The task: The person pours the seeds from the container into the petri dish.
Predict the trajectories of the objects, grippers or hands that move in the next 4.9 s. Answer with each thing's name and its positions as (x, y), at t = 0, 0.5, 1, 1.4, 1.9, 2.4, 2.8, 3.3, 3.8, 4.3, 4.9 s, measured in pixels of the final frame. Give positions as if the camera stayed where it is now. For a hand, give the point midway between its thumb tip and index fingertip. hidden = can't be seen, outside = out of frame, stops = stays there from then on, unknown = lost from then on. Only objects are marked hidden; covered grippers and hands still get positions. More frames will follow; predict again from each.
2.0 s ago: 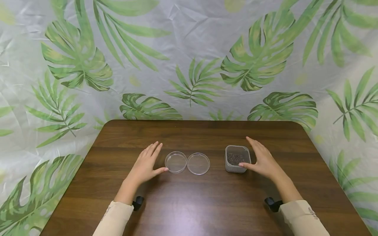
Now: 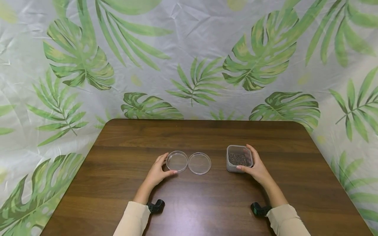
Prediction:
square plastic seed container: (239, 159) (239, 158) (240, 156) (239, 155) (236, 153) (231, 150) (224, 148) (216, 147) (208, 147) (200, 149) (194, 149)
right hand: (245, 155) (244, 155) (245, 153) (245, 152) (241, 150) (236, 147) (229, 146) (220, 145) (211, 145) (204, 147) (198, 147)

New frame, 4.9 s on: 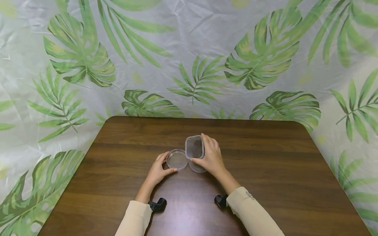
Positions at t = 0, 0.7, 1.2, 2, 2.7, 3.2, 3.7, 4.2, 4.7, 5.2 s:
square plastic seed container: (195, 147) (191, 148) (190, 148) (188, 149) stops
right hand: (199, 146) (195, 146) (193, 148) (190, 149) stops

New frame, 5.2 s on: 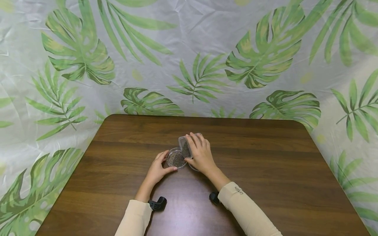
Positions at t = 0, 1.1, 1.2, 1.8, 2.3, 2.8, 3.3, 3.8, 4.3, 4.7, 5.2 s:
square plastic seed container: (186, 147) (193, 144) (194, 144) (200, 142) (206, 141) (213, 141) (221, 142) (228, 144) (234, 146) (237, 147) (238, 148)
right hand: (188, 147) (197, 143) (198, 143) (205, 141) (211, 140) (218, 140) (225, 142) (233, 144) (238, 146) (241, 147) (243, 147)

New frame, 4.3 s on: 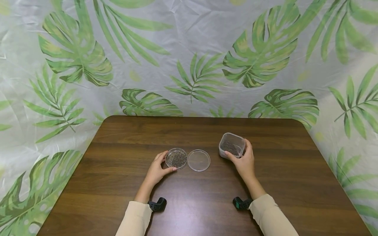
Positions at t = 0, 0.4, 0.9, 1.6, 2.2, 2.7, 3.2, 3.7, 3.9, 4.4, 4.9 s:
right hand: (236, 145) (239, 146) (241, 147) (243, 146) (241, 144) (231, 146) (219, 150) (213, 155) (211, 156) (209, 158) (206, 158)

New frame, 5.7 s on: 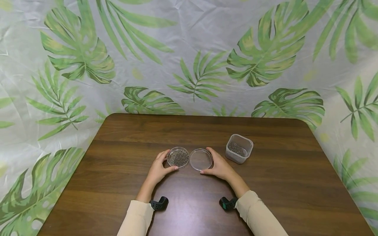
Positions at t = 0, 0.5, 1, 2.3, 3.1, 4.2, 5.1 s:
clear petri dish lid: (201, 159) (201, 159) (201, 159) (198, 157) (194, 154) (191, 153) (186, 153)

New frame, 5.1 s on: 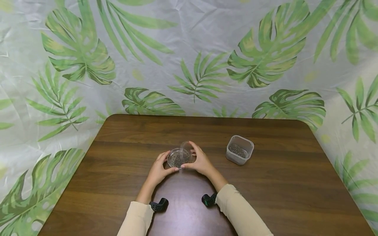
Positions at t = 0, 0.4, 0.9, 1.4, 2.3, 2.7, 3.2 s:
clear petri dish lid: (186, 154) (185, 155) (183, 155) (180, 156) (179, 158) stops

